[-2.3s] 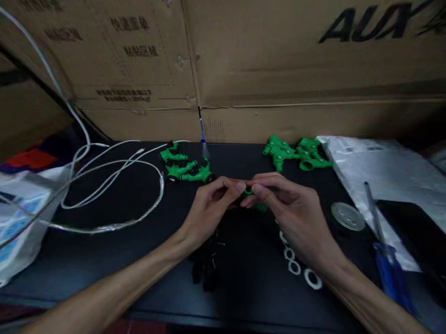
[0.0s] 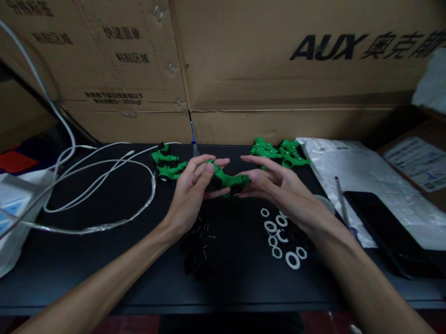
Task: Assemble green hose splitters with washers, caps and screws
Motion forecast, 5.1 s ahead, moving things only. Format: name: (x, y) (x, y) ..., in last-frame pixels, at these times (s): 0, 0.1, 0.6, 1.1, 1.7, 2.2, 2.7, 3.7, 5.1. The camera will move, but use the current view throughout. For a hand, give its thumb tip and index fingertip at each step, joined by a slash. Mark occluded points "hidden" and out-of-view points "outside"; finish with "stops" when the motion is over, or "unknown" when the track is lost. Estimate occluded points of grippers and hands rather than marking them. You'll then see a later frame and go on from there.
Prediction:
green hose splitter: (230, 181) (235, 181) (264, 153) (252, 172) (234, 190) (234, 190) (233, 195) (236, 196) (237, 188)
left hand: (215, 163)/(215, 159) (219, 165)/(217, 162) (267, 252)/(269, 236) (279, 245)/(276, 237) (241, 177)/(237, 177) (239, 177)/(241, 177) (245, 182)/(243, 181) (243, 180)/(247, 181) (237, 184)/(242, 180)
right hand: (248, 175)/(241, 159) (241, 188)/(239, 164) (274, 154)/(273, 150) (258, 172)/(254, 161) (239, 189)/(229, 191) (240, 180)/(226, 190) (237, 182)/(225, 194) (242, 187)/(233, 210) (241, 180)/(225, 188)

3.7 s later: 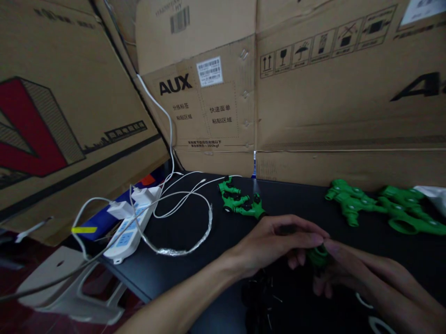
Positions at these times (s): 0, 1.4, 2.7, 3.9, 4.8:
green hose splitter: (317, 257) (318, 247) (295, 228) (294, 241) (294, 238)
white washer: (383, 326) (383, 326) (383, 326) (309, 230) (312, 234)
left hand: (332, 242)/(333, 241) (319, 242)/(325, 238) (301, 216)/(285, 199) (299, 218)/(309, 219) (306, 223)/(303, 213)
right hand: (327, 248)/(310, 273) (327, 240)/(300, 241) (376, 309)/(363, 294) (327, 242)/(312, 238) (324, 237)/(320, 229)

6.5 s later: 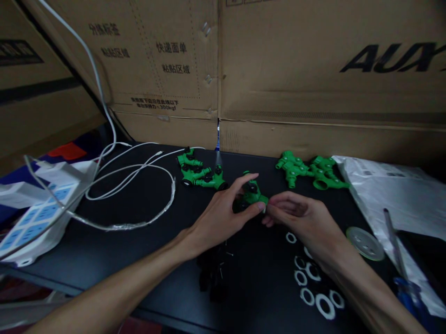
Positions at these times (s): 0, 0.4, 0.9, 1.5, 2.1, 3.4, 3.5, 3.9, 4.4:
green hose splitter: (252, 197) (254, 196) (256, 197) (256, 199) (254, 200) (247, 205) stops
black threaded cap: hidden hidden hidden hidden hidden (330, 267) (329, 257) (268, 200) hidden
left hand: (264, 206)/(259, 175) (261, 198)/(255, 177) (263, 200)/(253, 173) (264, 202)/(251, 171) (263, 201)/(257, 175) (258, 194)/(258, 183) (257, 194)/(257, 184) (257, 197)/(257, 184) (254, 196)/(255, 182)
right hand: (263, 205)/(268, 207) (266, 202)/(269, 201) (264, 204)/(270, 199) (263, 207)/(265, 207) (259, 207)/(267, 213) (330, 279)/(323, 259) (333, 271)/(324, 250) (278, 207)/(263, 197) unknown

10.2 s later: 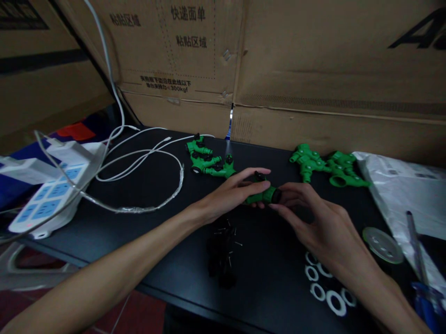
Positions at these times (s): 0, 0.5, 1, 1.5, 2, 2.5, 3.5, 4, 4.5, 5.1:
green hose splitter: (260, 193) (261, 198) (262, 201) (262, 202) (263, 202) (262, 202) (261, 196) (263, 197) (264, 196) (269, 176)
black threaded cap: (276, 196) (278, 202) (280, 205) (279, 205) (280, 206) (279, 206) (278, 197) (279, 199) (279, 199) (286, 190)
small white washer: (311, 257) (311, 257) (311, 257) (321, 262) (325, 266) (311, 231) (281, 197) (282, 200) (282, 200) (287, 191)
left hand: (275, 184)/(276, 174) (279, 191)/(277, 180) (281, 195)/(280, 183) (280, 196)/(281, 184) (280, 197)/(281, 185) (277, 195)/(278, 181) (274, 184)/(274, 173) (274, 186)/(276, 174) (275, 187)/(276, 174) (279, 188)/(273, 168)
right hand: (275, 204)/(279, 193) (279, 195)/(282, 216) (324, 267)/(308, 252) (331, 270)/(315, 261) (336, 279)/(318, 259) (322, 238)/(313, 232) (282, 198)/(278, 191) (285, 198)/(283, 199) (283, 199)/(284, 203) (285, 196)/(280, 179)

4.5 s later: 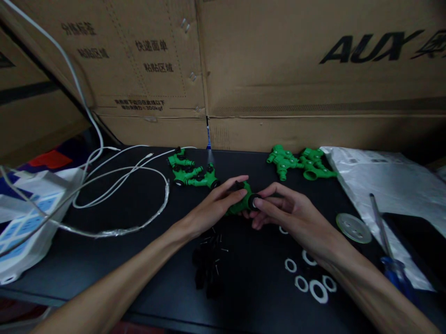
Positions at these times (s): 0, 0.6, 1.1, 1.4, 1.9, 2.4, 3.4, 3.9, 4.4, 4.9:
green hose splitter: (240, 200) (243, 181) (242, 183) (242, 192) (242, 197) (249, 191) (247, 186) stops
black threaded cap: (254, 201) (258, 192) (259, 190) (256, 195) (255, 201) stops
small white washer: (255, 201) (259, 192) (260, 190) (257, 195) (255, 201) stops
left hand: (249, 190)/(252, 177) (251, 191)/(248, 172) (246, 185)/(242, 185) (246, 184)/(238, 186) (249, 189)/(243, 192) (248, 190)/(240, 191) (252, 201)/(253, 186) (252, 203)/(253, 188) stops
right hand: (253, 201)/(258, 204) (255, 198)/(252, 183) (261, 193)/(255, 179) (256, 198)/(250, 185) (252, 204)/(250, 197) (256, 199)/(252, 185) (257, 199)/(262, 199) (256, 200)/(261, 200) stops

